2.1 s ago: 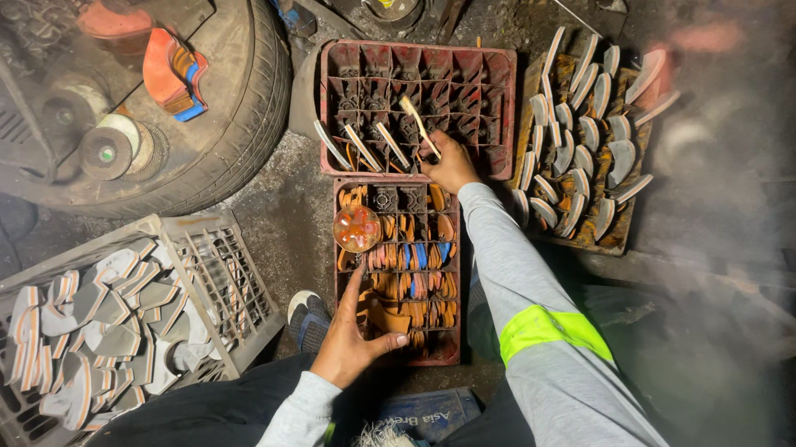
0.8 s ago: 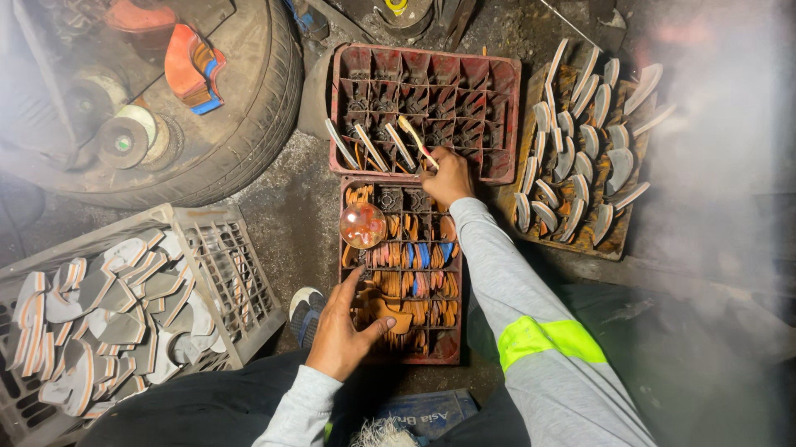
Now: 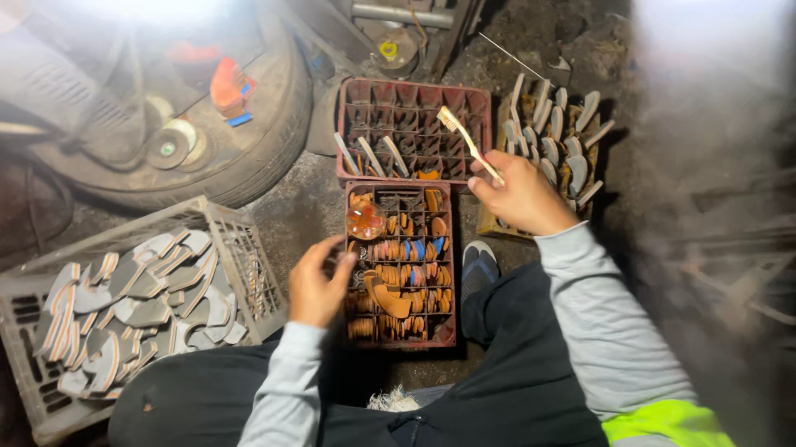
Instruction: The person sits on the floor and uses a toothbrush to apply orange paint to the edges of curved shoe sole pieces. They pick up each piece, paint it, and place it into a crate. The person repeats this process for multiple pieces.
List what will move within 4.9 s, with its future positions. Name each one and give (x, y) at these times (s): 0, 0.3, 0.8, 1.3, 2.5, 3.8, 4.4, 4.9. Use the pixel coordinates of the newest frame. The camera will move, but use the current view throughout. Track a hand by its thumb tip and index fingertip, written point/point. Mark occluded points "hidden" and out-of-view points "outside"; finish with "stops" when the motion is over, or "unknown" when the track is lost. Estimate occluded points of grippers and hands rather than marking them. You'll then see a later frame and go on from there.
cream and pink toothbrush: (470, 144) (495, 142) (499, 138) (494, 139) (495, 133) (498, 136) (429, 215) (421, 221)
left hand: (352, 255)/(343, 236) (424, 192)/(418, 183) (431, 189)/(421, 185) (424, 191)/(418, 185) (415, 180)/(412, 184) (341, 291)/(345, 276) (124, 314)/(112, 303) (101, 307)/(93, 293)
right hand: (474, 182)/(480, 171) (497, 178)/(502, 177) (504, 163)/(512, 165) (500, 165)/(501, 159) (501, 161)/(509, 160) (497, 173)/(509, 166) (437, 245)/(442, 230) (433, 248)/(439, 238)

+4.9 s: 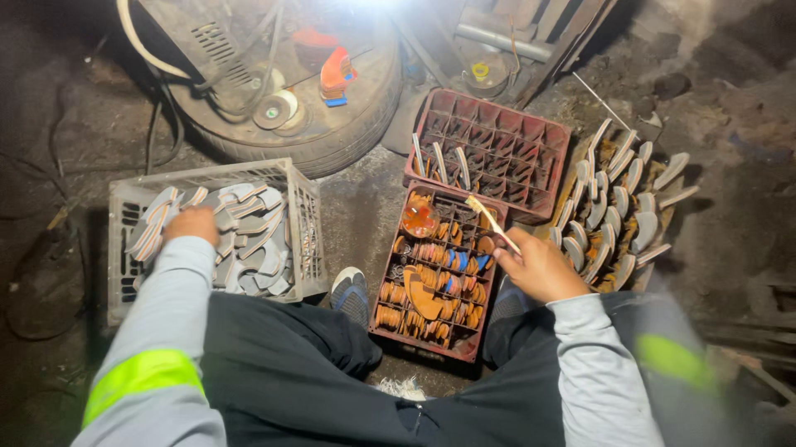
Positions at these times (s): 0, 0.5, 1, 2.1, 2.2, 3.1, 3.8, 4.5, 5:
cream and pink toothbrush: (494, 225) (484, 222) (495, 225) (436, 228) (435, 227) (426, 224) (418, 217) (454, 193) (445, 224)
curved grey layered sole piece: hidden (158, 342) (152, 392) (151, 415) (135, 404) (391, 222) (396, 217) (387, 201) (365, 190)
left hand: (210, 230)/(207, 218) (154, 363)/(156, 354) outside/(117, 412) (174, 434)/(164, 387) (168, 442)/(171, 389) (391, 247)/(397, 240) (395, 243)/(401, 230) (387, 241)/(393, 222) (370, 228)/(373, 211)
right hand: (499, 251)/(506, 245) (488, 249)/(496, 239) (497, 254)/(507, 246) (456, 240)/(451, 231) (455, 238)/(449, 229) (444, 236)/(438, 228) (438, 233)/(435, 226) (466, 213)/(464, 207) (460, 235)/(459, 227)

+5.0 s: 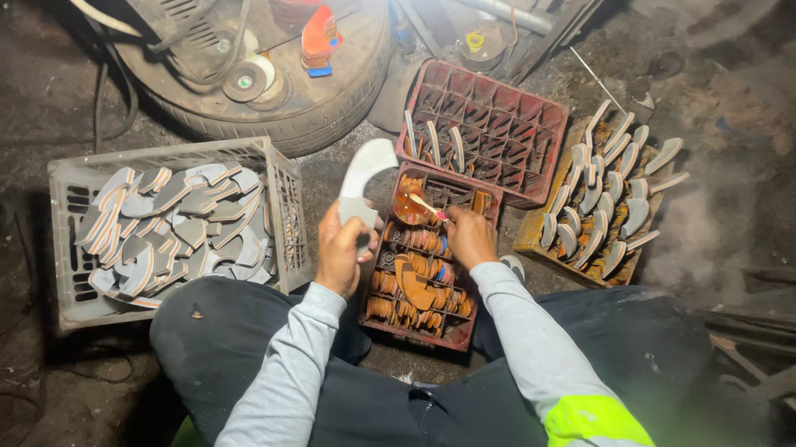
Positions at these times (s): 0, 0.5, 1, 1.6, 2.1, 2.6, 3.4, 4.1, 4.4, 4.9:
cream and pink toothbrush: (434, 211) (423, 211) (446, 246) (429, 215) (415, 216) (440, 203) (448, 206) (417, 222) (444, 207) (430, 220)
curved grey layered sole piece: (357, 181) (367, 189) (369, 195) (382, 200) (384, 201) (391, 205) (377, 197) (389, 204) (391, 205) (396, 209)
left hand: (363, 226)/(366, 206) (369, 227)/(375, 209) (370, 227)/(377, 214) (384, 235)/(390, 219) (390, 235)/(392, 219) (394, 238)/(399, 221) (381, 239)/(386, 216) (390, 238)/(397, 219) (391, 241)/(399, 221) (393, 242)/(403, 227)
right hand: (450, 224)/(449, 216) (442, 221)/(439, 212) (459, 247)/(463, 241) (448, 232)/(446, 217) (432, 231)/(431, 221) (452, 217)/(449, 209) (462, 221)/(462, 212) (436, 236)/(432, 223) (456, 222)/(452, 212) (453, 231)/(449, 218)

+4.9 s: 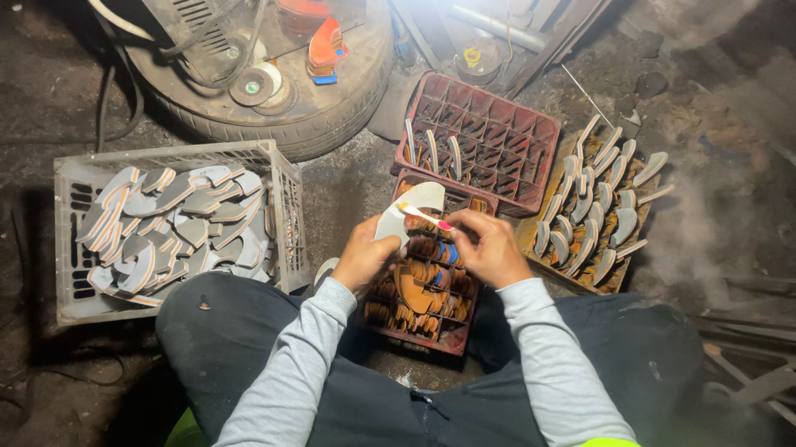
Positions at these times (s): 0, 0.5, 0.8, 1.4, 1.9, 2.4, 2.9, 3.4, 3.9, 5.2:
cream and pink toothbrush: (434, 220) (443, 214) (426, 224) (443, 226) (436, 222) (442, 211) (440, 206) (448, 210) (426, 219) (437, 234)
curved grey layered sole piece: (400, 210) (403, 212) (402, 212) (402, 212) (405, 215) (403, 212) (394, 203) (368, 193) (393, 199) (402, 209)
left hand: (398, 241)/(406, 227) (399, 242)/(410, 227) (399, 242)/(408, 228) (397, 242)/(407, 229) (400, 243)/(411, 229) (400, 244)/(408, 224) (396, 237)/(401, 217) (352, 200)/(374, 202) (383, 232)/(373, 206) (372, 205)/(376, 208)
right hand: (457, 230)/(452, 218) (467, 226)/(465, 215) (446, 235)/(442, 222) (462, 233)/(459, 222) (461, 231)/(457, 220) (456, 225)/(452, 217) (451, 221)/(449, 212) (466, 227)/(461, 222) (444, 232)/(436, 220) (459, 250)/(458, 240)

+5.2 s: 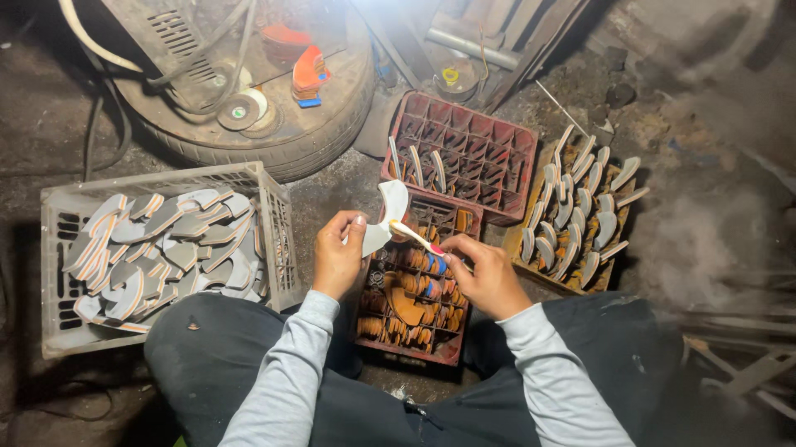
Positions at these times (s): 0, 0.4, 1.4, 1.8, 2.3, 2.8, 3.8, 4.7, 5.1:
cream and pink toothbrush: (425, 242) (439, 230) (468, 224) (474, 222) (463, 235) (475, 230) (412, 228) (427, 240) (433, 268)
curved grey layered sole piece: (391, 220) (396, 225) (421, 246) (413, 239) (410, 243) (411, 250) (377, 222) stops
left hand: (361, 218)/(365, 220) (369, 224)/(372, 226) (388, 244)/(388, 246) (378, 235)/(381, 238) (374, 237)/(381, 242) (374, 240)/(380, 247) (347, 217)/(355, 222) (352, 221)/(354, 222) (354, 223)/(355, 224)
right hand: (447, 257)/(446, 247) (459, 243)/(457, 233) (482, 233)/(480, 222) (487, 231)/(484, 221) (480, 242)/(476, 234) (492, 244)/(489, 237) (425, 234)/(423, 228) (446, 252)/(445, 248) (457, 271)/(452, 270)

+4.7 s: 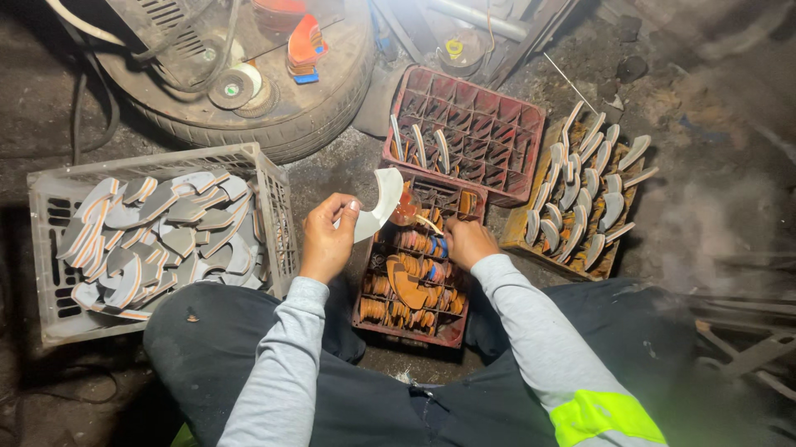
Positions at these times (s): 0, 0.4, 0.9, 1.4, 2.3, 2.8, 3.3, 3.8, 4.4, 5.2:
cream and pink toothbrush: (430, 225) (438, 254) (439, 224) (451, 227) (457, 219) (451, 225) (439, 233) (447, 238) (466, 218) (482, 207)
curved grey layered sole piece: (383, 209) (383, 211) (398, 214) (403, 217) (412, 222) (412, 217) (412, 217) (410, 215) (410, 224) (427, 249)
left hand: (355, 205)/(356, 207) (357, 207)/(357, 208) (368, 207)/(372, 212) (376, 211)/(378, 213) (382, 218)/(388, 220) (379, 215)/(385, 218) (379, 213)/(383, 216) (379, 213)/(381, 217) (378, 219)/(382, 223) (388, 239)/(389, 238)
right hand: (450, 237)/(449, 233) (462, 258)/(457, 256) (462, 233)/(460, 225) (469, 238)/(465, 229) (471, 230)/(468, 223) (472, 233)/(470, 222) (461, 242)/(458, 232) (467, 245)/(463, 234) (487, 227)/(484, 218) (498, 212)/(495, 204)

